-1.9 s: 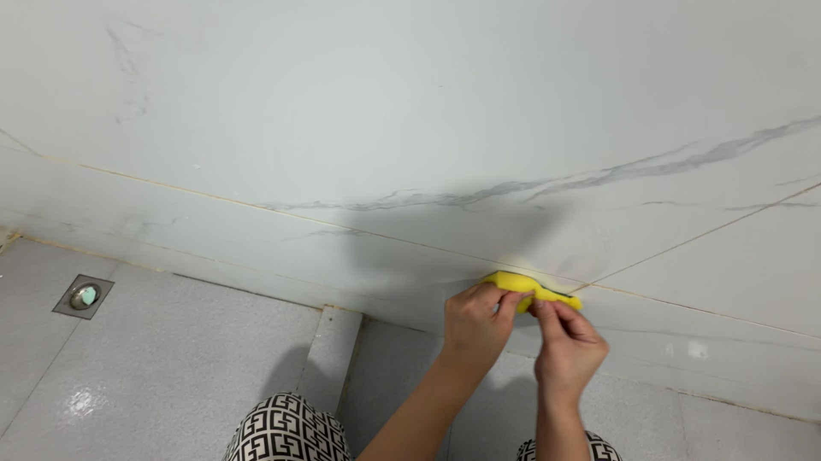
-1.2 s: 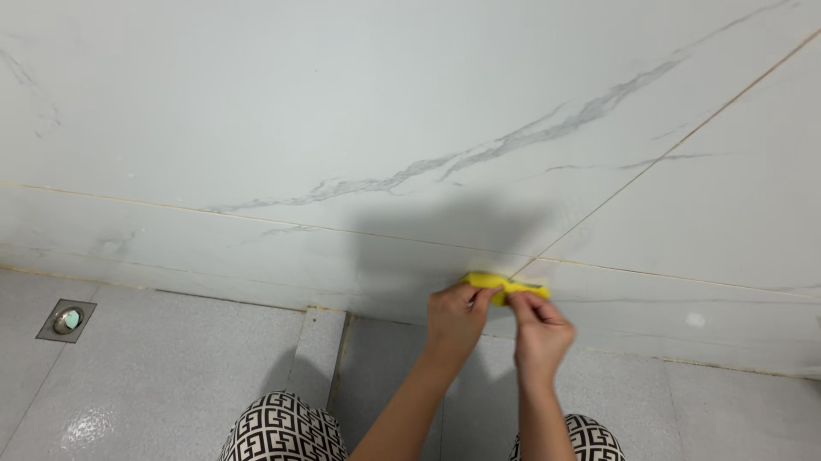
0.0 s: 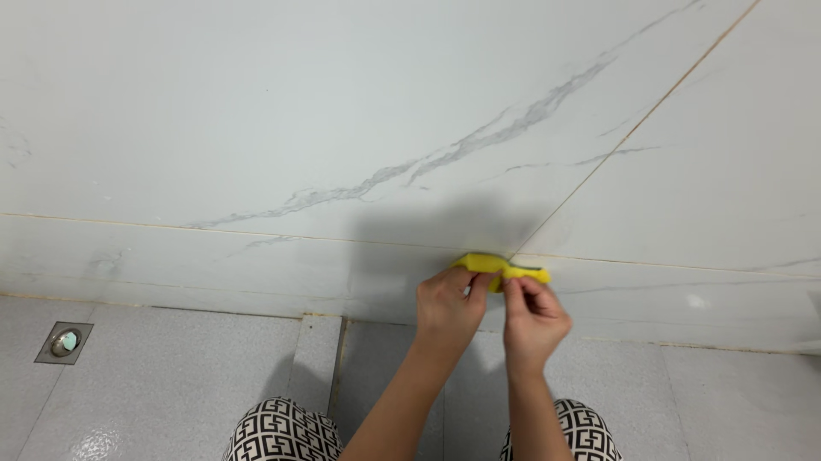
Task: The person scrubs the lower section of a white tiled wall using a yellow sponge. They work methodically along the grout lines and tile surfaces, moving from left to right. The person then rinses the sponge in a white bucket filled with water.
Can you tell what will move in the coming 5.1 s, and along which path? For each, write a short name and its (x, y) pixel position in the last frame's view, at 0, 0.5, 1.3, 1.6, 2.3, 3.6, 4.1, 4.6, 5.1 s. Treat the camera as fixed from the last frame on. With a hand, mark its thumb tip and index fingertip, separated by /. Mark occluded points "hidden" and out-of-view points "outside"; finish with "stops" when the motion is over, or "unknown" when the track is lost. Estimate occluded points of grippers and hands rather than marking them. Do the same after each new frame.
yellow and green sponge: (500, 271) (477, 290) (526, 289) (602, 258) (466, 306) (372, 311) (377, 322) (372, 310) (401, 321)
left hand: (487, 269)/(475, 285) (469, 290)/(458, 303) (515, 288)/(505, 296) (589, 262)/(577, 268) (460, 305)/(452, 313) (362, 315)/(363, 316) (369, 321)/(371, 323) (362, 315)/(362, 318) (392, 324)/(392, 325)
right hand: (511, 282)/(512, 276) (485, 296)/(486, 293) (534, 295)/(535, 292) (611, 266)/(614, 264) (473, 311)/(475, 309) (382, 318)/(385, 313) (384, 324)/(387, 323) (382, 319)/(382, 315) (406, 330)/(407, 323)

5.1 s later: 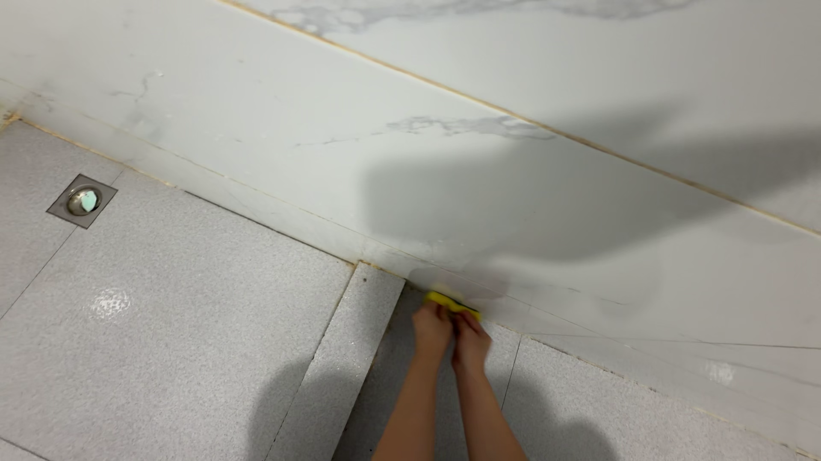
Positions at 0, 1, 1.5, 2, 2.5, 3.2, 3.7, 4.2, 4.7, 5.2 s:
yellow and green sponge: (454, 306) (494, 302) (486, 311) (513, 314) (507, 319) (544, 322) (515, 328) (515, 320) (640, 317) (520, 324)
left hand: (445, 307)/(445, 307) (475, 301)/(473, 302) (473, 310)/(469, 310) (493, 308)/(486, 314) (496, 320)/(492, 320) (529, 319)/(523, 323) (502, 338)/(505, 329) (511, 322)/(502, 326) (609, 312)/(609, 312) (515, 333)/(510, 334)
right hand: (457, 317)/(459, 310) (499, 313)/(501, 306) (491, 320)/(491, 316) (520, 320)/(519, 317) (514, 330)/(512, 325) (548, 327)/(548, 325) (520, 337)/(522, 328) (519, 329)/(521, 322) (638, 325)/(646, 326) (525, 335)/(523, 332)

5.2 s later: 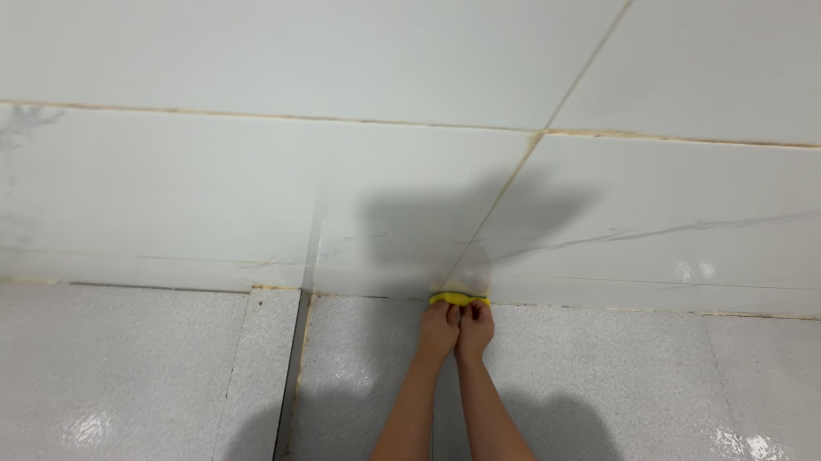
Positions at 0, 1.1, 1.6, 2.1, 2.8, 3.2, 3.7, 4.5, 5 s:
yellow and green sponge: (459, 298) (628, 283) (453, 264) (464, 277) (350, 259) (132, 360) hidden hidden hidden
left hand: (454, 308)/(452, 311) (596, 310)/(605, 299) (425, 275)/(437, 269) (443, 275)/(448, 282) (326, 286)/(334, 275) outside unknown
right hand: (467, 307)/(466, 305) (627, 289)/(638, 287) (463, 268)/(468, 266) (467, 282)/(471, 282) (396, 257)/(381, 254) (196, 297)/(207, 259) unknown

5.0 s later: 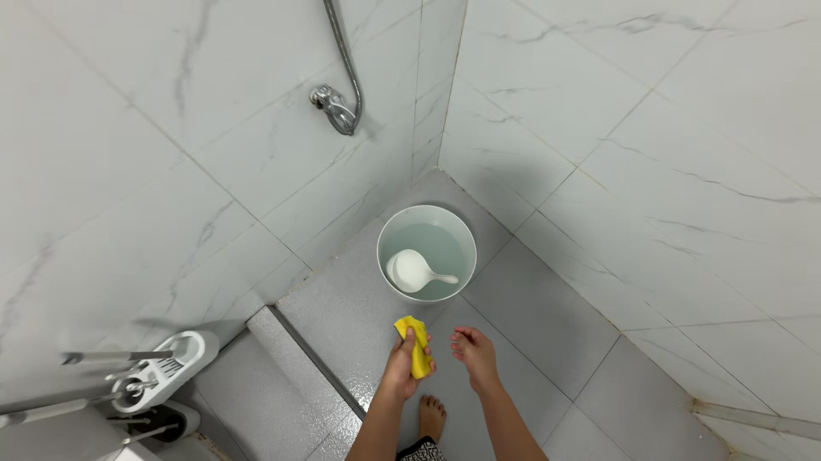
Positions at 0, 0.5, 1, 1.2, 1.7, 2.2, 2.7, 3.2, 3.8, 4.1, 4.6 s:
yellow and green sponge: (416, 346) (427, 277) (436, 255) (436, 256) (421, 258) (432, 261) (509, 307) (528, 368) outside outside outside
white plastic water dipper: (413, 270) (413, 270) (413, 270) (433, 207) (424, 190) (458, 157) (594, 174) (653, 253) outside outside outside
left hand: (408, 329)/(418, 327) (422, 259)/(430, 264) (431, 242)/(439, 247) (431, 244)/(439, 248) (414, 247)/(422, 249) (413, 246)/(435, 252) (532, 283)/(540, 296) (543, 337)/(541, 353) (592, 454)/outside outside/(563, 456) outside
right hand: (457, 335)/(454, 331) (446, 267)/(449, 262) (453, 265)/(464, 255) (455, 258)/(460, 262) (447, 259)/(444, 236) (448, 233)/(459, 238) (537, 258)/(541, 266) (561, 305)/(558, 321) outside outside/(520, 460) outside

